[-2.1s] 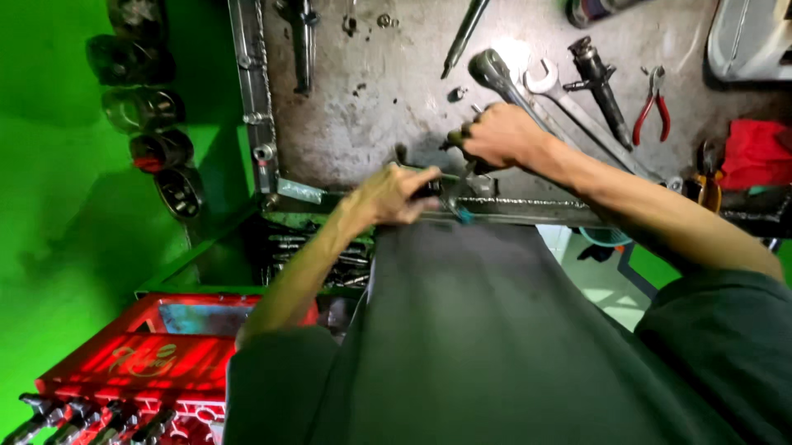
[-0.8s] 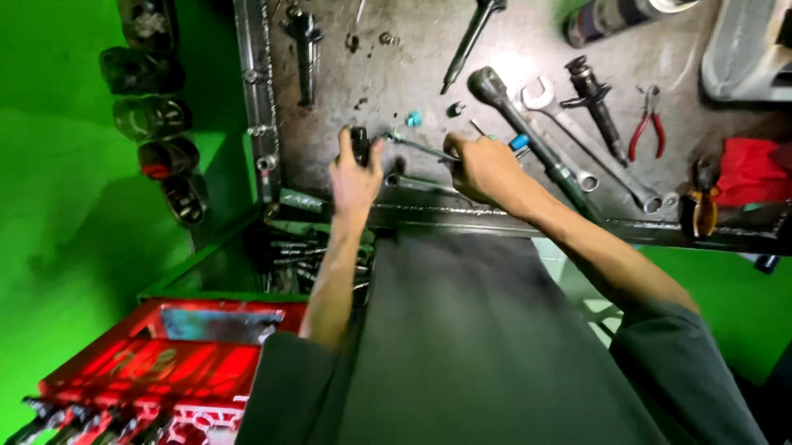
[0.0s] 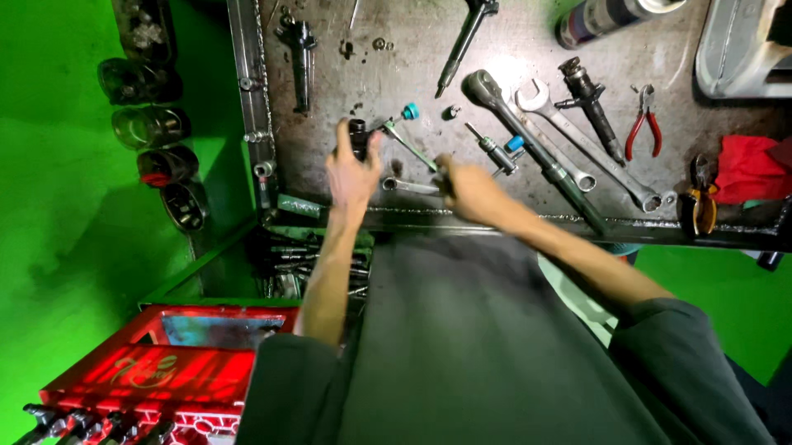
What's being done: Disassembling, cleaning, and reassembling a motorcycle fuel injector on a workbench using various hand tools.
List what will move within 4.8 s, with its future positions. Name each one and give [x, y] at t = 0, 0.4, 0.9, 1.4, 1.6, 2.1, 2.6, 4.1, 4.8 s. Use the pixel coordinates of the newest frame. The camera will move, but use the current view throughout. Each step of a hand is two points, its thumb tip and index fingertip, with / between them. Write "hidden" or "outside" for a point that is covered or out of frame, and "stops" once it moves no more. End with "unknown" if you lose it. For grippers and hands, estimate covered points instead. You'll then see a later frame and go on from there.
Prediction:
black fuel injector body: [359, 140] [408, 206] [399, 184] [333, 141] [338, 147] [359, 150] [366, 154] [359, 156] [386, 149]
small silver combination wrench: [415, 150] [448, 198] [431, 178] [435, 139] [426, 130] [422, 135] [424, 136] [423, 154] [461, 218]
thin puller tool with teal knob: [406, 114] [472, 249] [427, 198] [388, 92] [381, 87] [394, 80] [395, 84] [409, 111] [547, 187]
left hand: [378, 137]/[354, 123] [434, 213]/[429, 181] [403, 193]/[396, 170] [358, 123]/[346, 132] [353, 121]/[356, 144] [361, 113]/[369, 154] [368, 112]/[371, 147] [382, 144]/[362, 138] [419, 153]/[406, 138]
right hand: [436, 192]/[433, 166] [432, 151]/[448, 160] [445, 142]/[437, 127] [435, 161]/[441, 168] [446, 154]/[439, 137] [443, 146]/[434, 138] [450, 138]/[439, 130] [450, 179]/[447, 158] [438, 147]/[433, 153]

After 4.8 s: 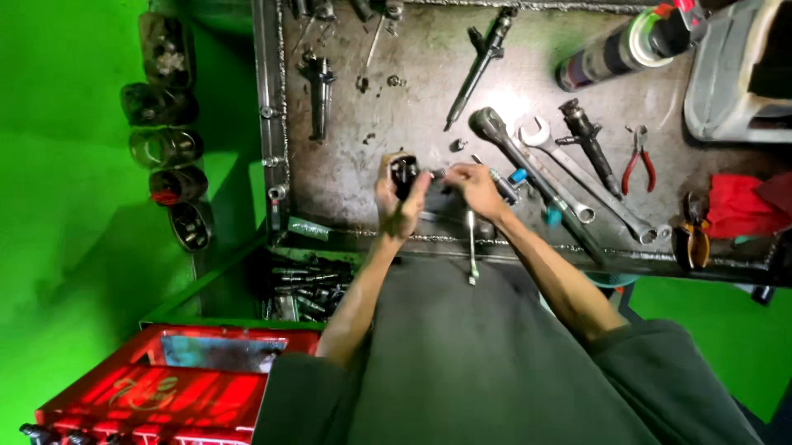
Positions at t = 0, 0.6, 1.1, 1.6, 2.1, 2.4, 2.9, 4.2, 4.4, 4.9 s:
black fuel injector body: [403, 176] [372, 167] [374, 167] [376, 180] stops
small silver combination wrench: [471, 242] [446, 187] stops
thin puller tool with teal knob: [551, 215] [557, 144] [583, 138] [511, 146] [483, 156] [464, 162] [472, 170] [524, 194] [544, 196] [565, 197]
left hand: [432, 180]/[419, 165] [388, 166]/[369, 159] [419, 167]/[395, 146] [489, 152]/[476, 137] [460, 156]/[460, 151] [454, 158]/[459, 156] [460, 151]/[460, 164] [509, 172]/[509, 182] [539, 173]/[537, 184] [544, 179]/[543, 185]
right hand: [446, 174]/[441, 179] [480, 162]/[486, 155] [570, 144]/[580, 129] [502, 149]/[505, 133] [479, 159]/[482, 148] [473, 163]/[461, 162] [477, 166]/[472, 161] [529, 177]/[515, 199] [547, 185]/[529, 198] [568, 189]/[542, 198]

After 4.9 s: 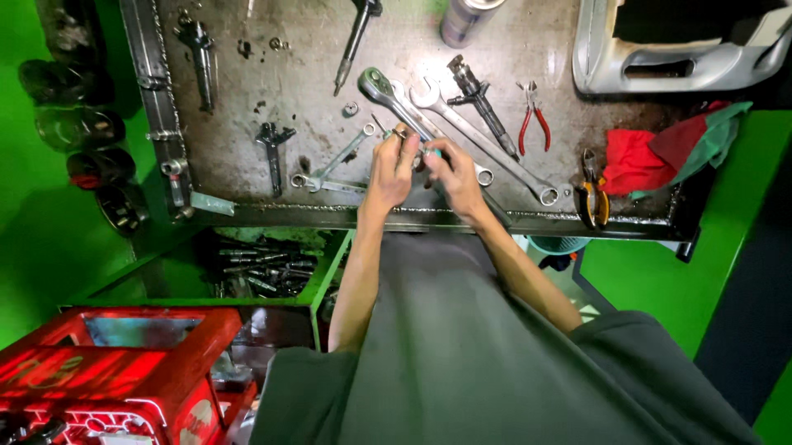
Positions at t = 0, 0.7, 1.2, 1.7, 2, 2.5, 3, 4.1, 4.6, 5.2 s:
thin puller tool with teal knob: [428, 152] [401, 147] [417, 149] [441, 157] [451, 162] [444, 168] [442, 165] [389, 157] [393, 171] [388, 155]
red-handled cutting pliers: [533, 116] [533, 116] [531, 116] [502, 141] [490, 146] [495, 170] [495, 166] [450, 172] [444, 173] [442, 166]
left hand: [412, 135]/[417, 142] [411, 151]/[415, 162] [430, 154]/[433, 151] [457, 153]/[459, 148] [468, 153]/[469, 146] [468, 156]/[466, 148] [466, 158]/[461, 145] [415, 157]/[407, 161] [392, 149]/[395, 180] [395, 142]/[395, 154]
right hand: [431, 144]/[417, 156] [489, 126]/[489, 122] [519, 129]/[530, 136] [499, 148]/[502, 148] [480, 171]/[476, 165] [489, 190]/[477, 170] [487, 183]/[477, 175] [456, 200]/[446, 185] [455, 197]/[444, 180] [447, 189]/[438, 172]

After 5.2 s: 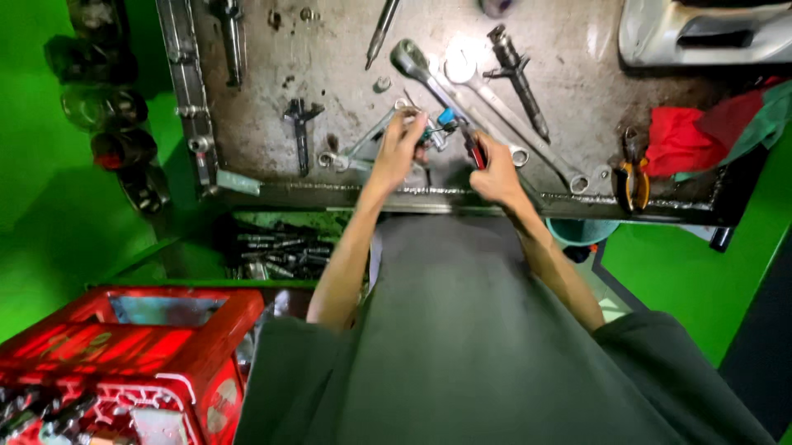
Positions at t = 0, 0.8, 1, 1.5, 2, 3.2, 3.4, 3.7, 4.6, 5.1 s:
left hand: [432, 120]/[429, 133] [424, 142]/[419, 141] [428, 131]/[419, 143] [435, 131]/[432, 134] [442, 132]/[429, 124] [432, 141]/[427, 137] [428, 132]/[429, 154] [429, 134]/[428, 144] [441, 143]/[435, 142] [444, 141]/[437, 138]

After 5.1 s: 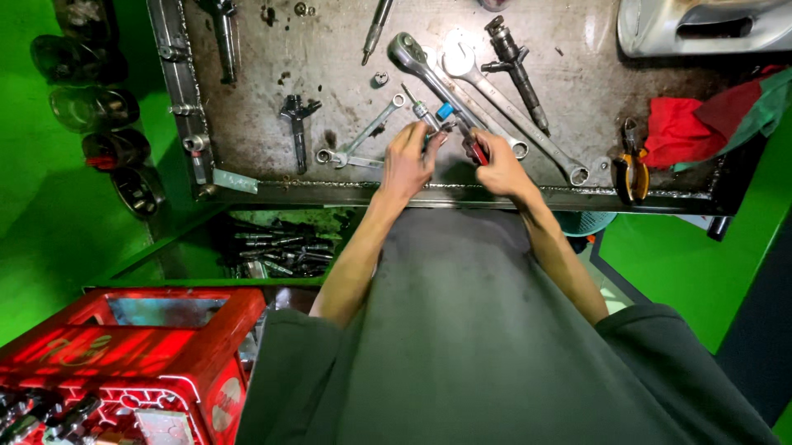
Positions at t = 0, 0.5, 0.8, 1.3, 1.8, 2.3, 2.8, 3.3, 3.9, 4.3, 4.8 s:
thin puller tool with teal knob: [428, 138] [420, 134] [426, 135] [426, 137] [423, 140] [425, 142] [422, 154] [416, 159] [413, 144] stops
left hand: [442, 136]/[435, 133] [435, 142]/[425, 128] [427, 126]/[425, 145] [437, 124]/[433, 133] [429, 114]/[432, 149] [432, 125]/[428, 154] [432, 133]/[432, 156] [426, 131]/[426, 157] [425, 134]/[424, 143] [424, 139]/[422, 149] [420, 136]/[422, 141]

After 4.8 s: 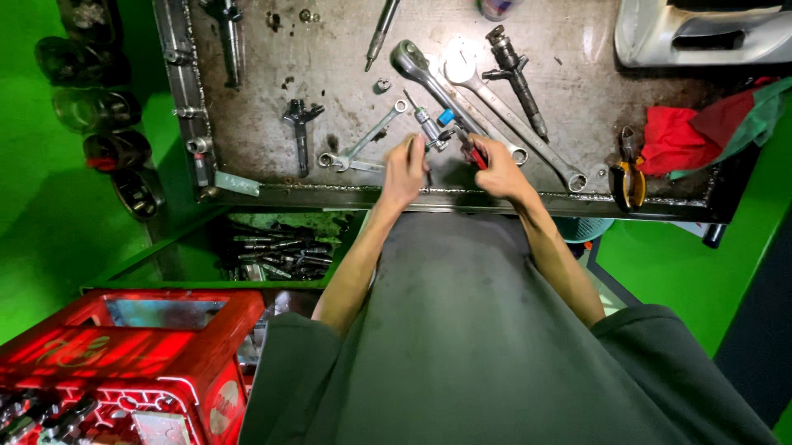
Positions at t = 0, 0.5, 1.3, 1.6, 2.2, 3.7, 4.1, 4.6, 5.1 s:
thin puller tool with teal knob: [413, 146] [418, 150] [414, 140] [424, 155] [420, 153] [416, 155] [431, 156] [423, 162] [427, 155]
left hand: [424, 141]/[426, 146] [434, 149]/[425, 155] [436, 135]/[429, 148] [431, 132]/[428, 157] [436, 128]/[431, 153] [430, 128]/[427, 154] [440, 143]/[432, 165] [436, 141]/[431, 161] [433, 145]/[436, 161]

